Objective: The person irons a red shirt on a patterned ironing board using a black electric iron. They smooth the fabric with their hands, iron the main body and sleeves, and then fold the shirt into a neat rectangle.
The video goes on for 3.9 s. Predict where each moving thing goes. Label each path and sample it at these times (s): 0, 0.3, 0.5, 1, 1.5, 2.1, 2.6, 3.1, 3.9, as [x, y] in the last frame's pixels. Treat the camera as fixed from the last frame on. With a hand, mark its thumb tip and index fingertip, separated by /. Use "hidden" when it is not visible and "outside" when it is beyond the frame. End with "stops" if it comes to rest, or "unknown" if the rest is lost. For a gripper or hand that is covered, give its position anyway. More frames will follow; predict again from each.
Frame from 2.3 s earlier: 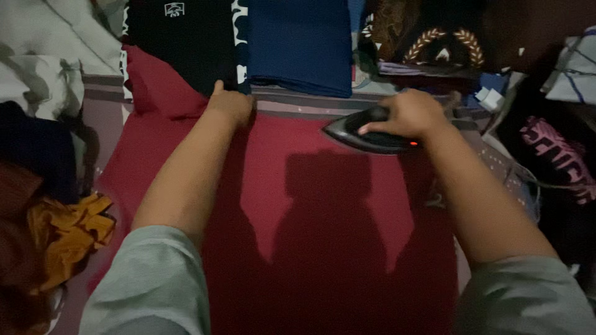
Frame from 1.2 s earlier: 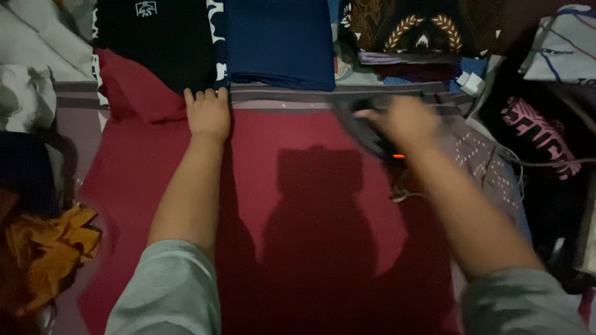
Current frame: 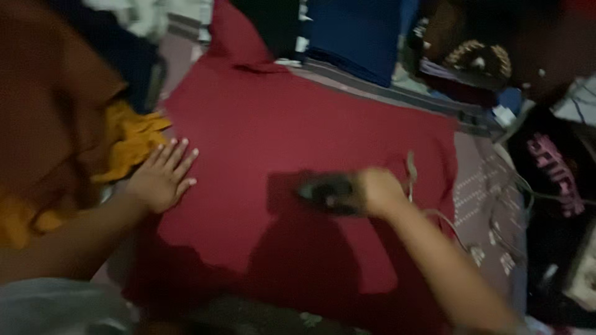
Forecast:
black electric iron: [337, 194] [304, 174] [261, 165] [211, 198] [161, 214] [174, 242] [156, 240] [267, 190] [246, 174]
red shirt: [298, 191] [292, 193] [293, 180] [292, 180] [274, 189] [276, 186] [287, 180] [289, 187] [285, 180]
left hand: [194, 180]/[192, 150] [177, 187]/[164, 165] [167, 180]/[153, 175] [179, 222]/[154, 210] [167, 288]/[169, 273] [133, 300]/[143, 300] [162, 183]/[149, 179] [180, 196]/[174, 179] [197, 189]/[188, 157]
right hand: [331, 204]/[351, 191] [291, 164]/[312, 156] [243, 152]/[268, 144] [196, 191]/[221, 179] [147, 214]/[176, 196] [173, 254]/[199, 232] [152, 251]/[179, 228] [266, 185]/[289, 177] [240, 166]/[264, 162]

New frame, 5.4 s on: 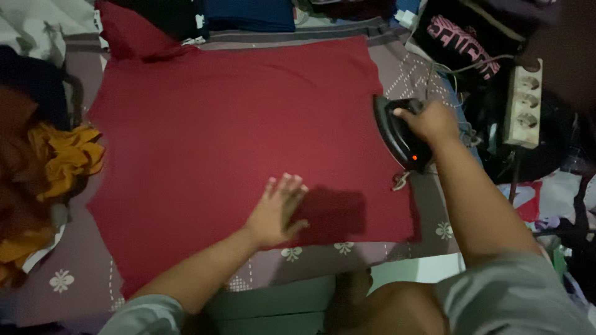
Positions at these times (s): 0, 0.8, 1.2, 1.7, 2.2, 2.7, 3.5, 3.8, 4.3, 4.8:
black electric iron: [401, 131] [379, 157] [393, 214] [314, 198] [269, 224] [274, 226] [397, 208] [425, 180] [408, 137] [405, 143]
red shirt: [242, 149] [253, 144] [257, 143] [265, 146] [253, 147] [254, 145] [262, 140] [263, 136] [265, 135] [261, 132]
left hand: [307, 225]/[302, 187] [403, 252]/[399, 248] [258, 244]/[264, 234] [236, 252]/[238, 248] [124, 212]/[117, 217] [127, 221]/[125, 214] [226, 266]/[231, 261] [295, 242]/[303, 219] [380, 240]/[397, 215] [420, 242]/[429, 232]
right hand: [393, 116]/[421, 120] [372, 161]/[385, 146] [397, 236]/[398, 212] [312, 207]/[328, 192] [269, 231]/[286, 216] [278, 240]/[294, 221] [402, 222]/[415, 206] [421, 175]/[442, 168] [400, 130]/[424, 121] [401, 144]/[418, 131]

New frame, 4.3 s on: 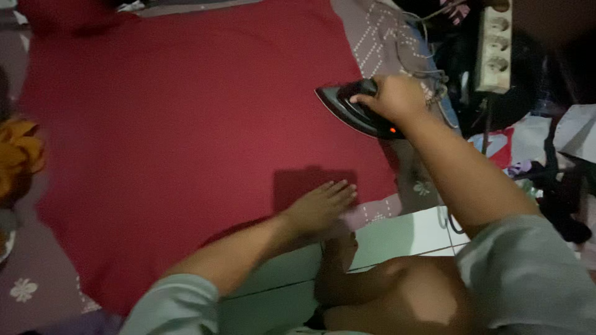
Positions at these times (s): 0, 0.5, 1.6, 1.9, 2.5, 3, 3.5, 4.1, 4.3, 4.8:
black electric iron: [360, 109] [359, 115] [343, 127] [332, 151] [368, 181] [351, 189] [357, 190] [305, 188] [367, 163] [354, 167]
red shirt: [205, 121] [204, 117] [209, 118] [206, 122] [201, 120] [195, 127] [202, 131] [192, 124] [203, 120] [201, 124]
left hand: [342, 217]/[356, 190] [382, 213]/[390, 203] [391, 210]/[391, 203] [404, 228]/[408, 222] [272, 220]/[275, 206] [251, 197]/[248, 191] [233, 166]/[216, 145] [179, 145]/[160, 126] [133, 143]/[105, 131] [183, 141]/[162, 119]
right hand: [351, 102]/[376, 90] [353, 117]/[370, 101] [341, 134]/[349, 113] [334, 158]/[342, 139] [371, 201]/[385, 184] [360, 209]/[373, 188] [359, 203]/[375, 190] [303, 203]/[319, 182] [365, 168]/[383, 151] [348, 167]/[369, 155]

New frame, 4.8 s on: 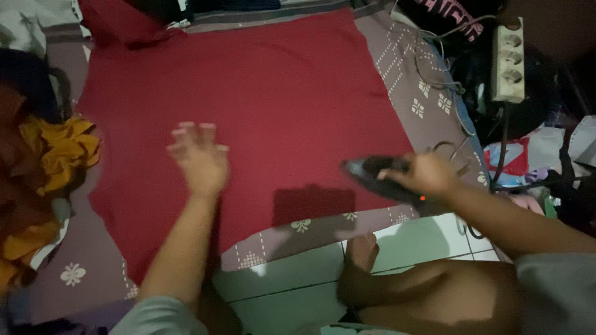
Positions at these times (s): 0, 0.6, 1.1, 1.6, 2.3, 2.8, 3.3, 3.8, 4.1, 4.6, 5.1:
black electric iron: [386, 179] [401, 188] [338, 150] [361, 113] [396, 97] [377, 89] [377, 43] [342, 68] [359, 35] [378, 43] [442, 55]
red shirt: [242, 130] [232, 129] [230, 128] [238, 134] [248, 136] [221, 145] [245, 154] [262, 146] [259, 153] [244, 159] [246, 150]
left hand: [223, 145]/[210, 125] [313, 229]/[323, 200] [263, 130]/[246, 110] [250, 114]/[233, 96] [310, 34]/[300, 19] [323, 5]/[324, 8] [253, 43]/[246, 29] [248, 37]/[249, 34] [211, 42]/[207, 34] [173, 32]/[165, 30] [314, 117]/[307, 89]
right hand: [382, 177]/[400, 168] [410, 210]/[425, 194] [337, 148]/[358, 137] [356, 107]/[373, 101] [392, 93]/[403, 86] [373, 81]/[389, 79] [370, 26]/[394, 25] [344, 69]/[361, 62] [349, 26]/[374, 13] [374, 24]/[405, 34] [455, 68]/[461, 68]

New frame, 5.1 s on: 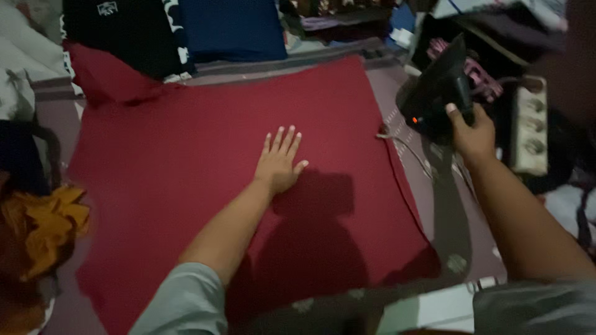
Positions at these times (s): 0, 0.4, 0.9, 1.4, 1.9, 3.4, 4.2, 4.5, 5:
black electric iron: [437, 93] [437, 122] [485, 120] [483, 116] [472, 105] [455, 124] [435, 128] [430, 126] [438, 104]
red shirt: [237, 195] [241, 196] [250, 190] [247, 193] [249, 205] [233, 195] stops
left hand: [306, 160]/[298, 133] [318, 202]/[307, 176] [414, 228]/[403, 192] [409, 261]/[413, 224] [364, 305]/[375, 286] [322, 219]/[314, 216] stops
right hand: [452, 107]/[459, 105] [440, 132]/[449, 126] [461, 129]/[465, 131] [455, 129]/[463, 127] [444, 118]/[448, 114] [452, 142]/[450, 136] [425, 138]/[435, 133] [418, 138]/[430, 135] [421, 112]/[417, 112]

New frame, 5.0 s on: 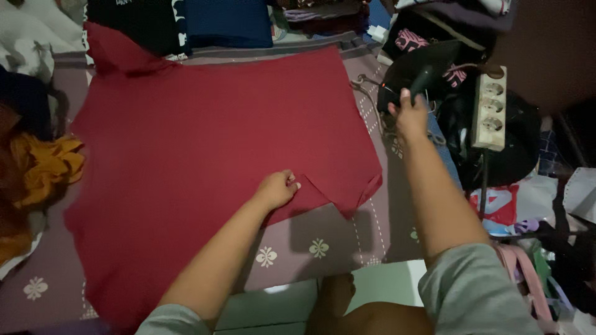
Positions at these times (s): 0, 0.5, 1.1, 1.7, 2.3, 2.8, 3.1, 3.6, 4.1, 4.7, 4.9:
black electric iron: [416, 80] [408, 76] [390, 85] stops
red shirt: [219, 154] [220, 153] [230, 144] [231, 140] [231, 129] [230, 128] [225, 128] [222, 132] [233, 129] [225, 131] [230, 129]
left hand: [298, 186]/[290, 182] [297, 187]/[290, 183] [257, 216]/[253, 197] [170, 232]/[171, 223] [99, 184]/[90, 195] [74, 205]/[68, 200] [80, 201]/[83, 201] [76, 212]/[65, 215] [126, 188]/[105, 181] [121, 163]/[110, 154] [239, 168]/[231, 149]
right hand: [406, 90]/[404, 92] [390, 89]/[394, 89] [332, 181]/[325, 167] [366, 197]/[367, 179] [367, 138]/[375, 134] [371, 150]/[372, 127] [359, 141]/[364, 132] [361, 144]/[361, 136] [361, 148]/[361, 137] [367, 152]/[372, 126] [327, 171]/[334, 142]

